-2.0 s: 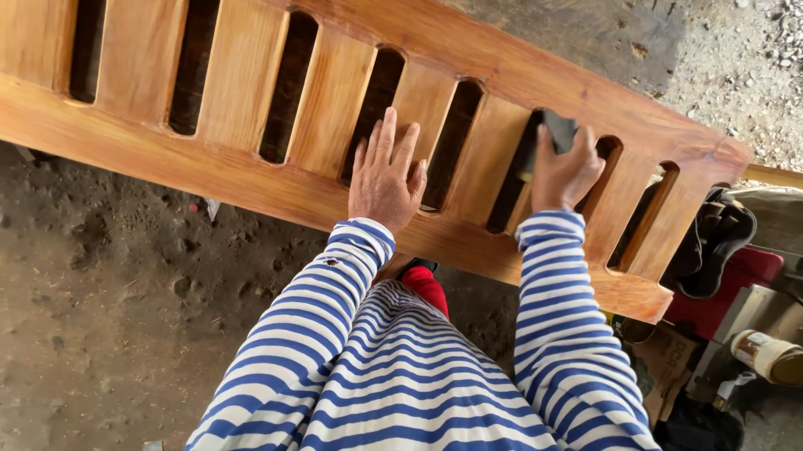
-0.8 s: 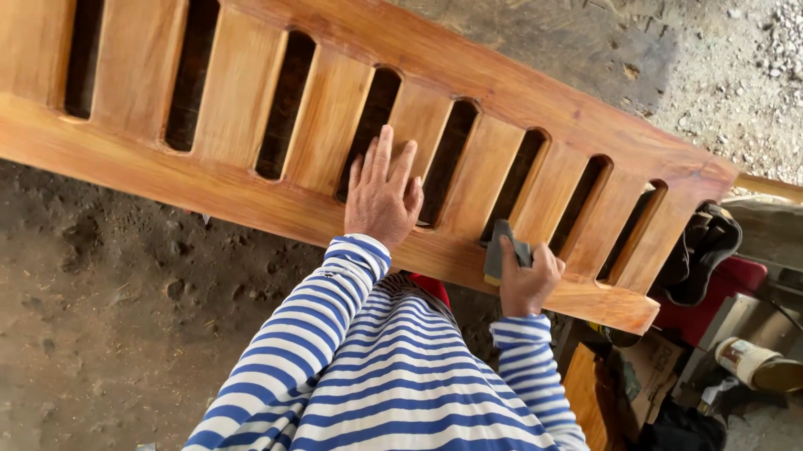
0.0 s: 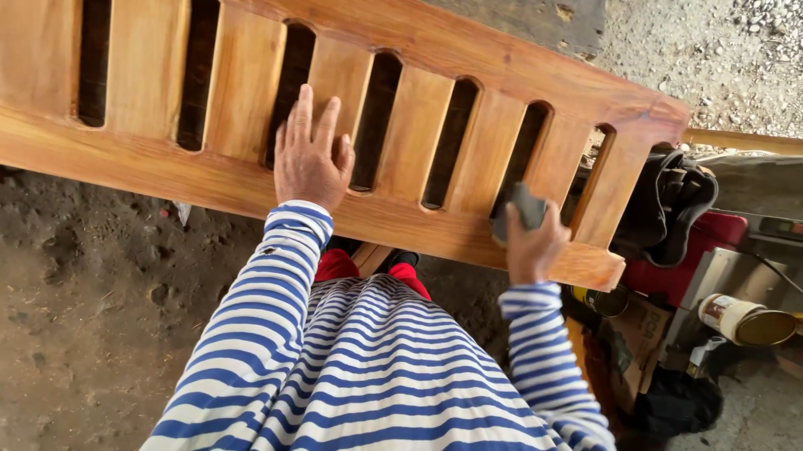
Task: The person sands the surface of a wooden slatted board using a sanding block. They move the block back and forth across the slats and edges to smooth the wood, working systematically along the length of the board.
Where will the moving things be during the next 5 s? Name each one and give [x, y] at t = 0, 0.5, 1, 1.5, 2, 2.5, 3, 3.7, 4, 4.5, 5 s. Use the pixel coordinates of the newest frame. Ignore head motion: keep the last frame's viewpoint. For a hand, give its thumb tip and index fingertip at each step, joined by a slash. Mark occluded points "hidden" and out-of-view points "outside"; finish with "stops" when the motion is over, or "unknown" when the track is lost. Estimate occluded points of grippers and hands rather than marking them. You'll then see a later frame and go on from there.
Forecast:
gray sandpaper-wrapped sanding block: [518, 214] [550, 135] [515, 214] [552, 124] [510, 234] [523, 262] [510, 243] [505, 170] [498, 170] [515, 134] [514, 160]
left hand: [345, 136]/[336, 100] [340, 135]/[335, 101] [342, 134]/[339, 99] [336, 135]/[332, 100] [339, 134]/[336, 98] [441, 213]/[442, 175] [533, 229]/[521, 223] [521, 151]/[496, 153] [513, 149]/[487, 148] [528, 113]/[510, 115] [518, 136]/[511, 147]
right hand: [512, 203]/[534, 208] [548, 126]/[568, 129] [514, 204]/[535, 226] [548, 114]/[565, 118] [507, 222]/[515, 226] [525, 257]/[526, 241] [518, 266]/[531, 247] [584, 224]/[598, 219] [592, 227]/[602, 223] stops

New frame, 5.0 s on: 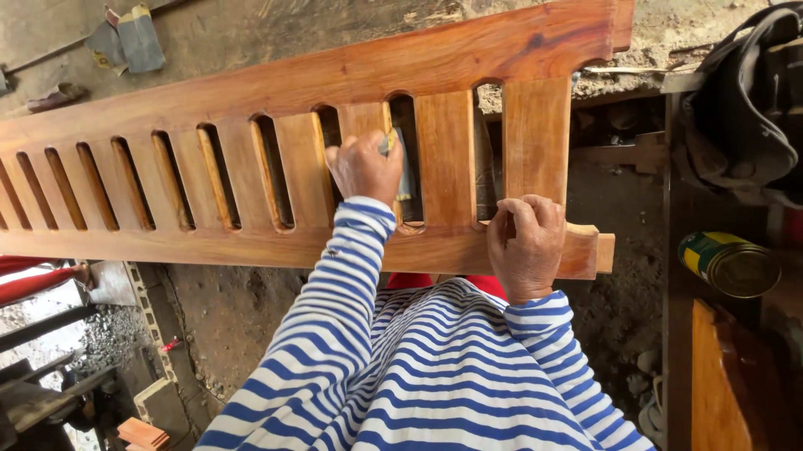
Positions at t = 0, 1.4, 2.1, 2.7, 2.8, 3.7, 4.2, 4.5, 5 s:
gray sandpaper-wrapped sanding block: [398, 163] [388, 178] [389, 239] [386, 225] [383, 228] [385, 155] [351, 221] [358, 167] [371, 209]
left hand: [394, 138]/[385, 153] [389, 154]/[370, 163] [402, 215]/[388, 219] [394, 197]/[373, 206] [395, 206]/[372, 219] [390, 126]/[368, 145] [352, 198]/[337, 213] [358, 140]/[344, 168] [372, 181]/[356, 206]

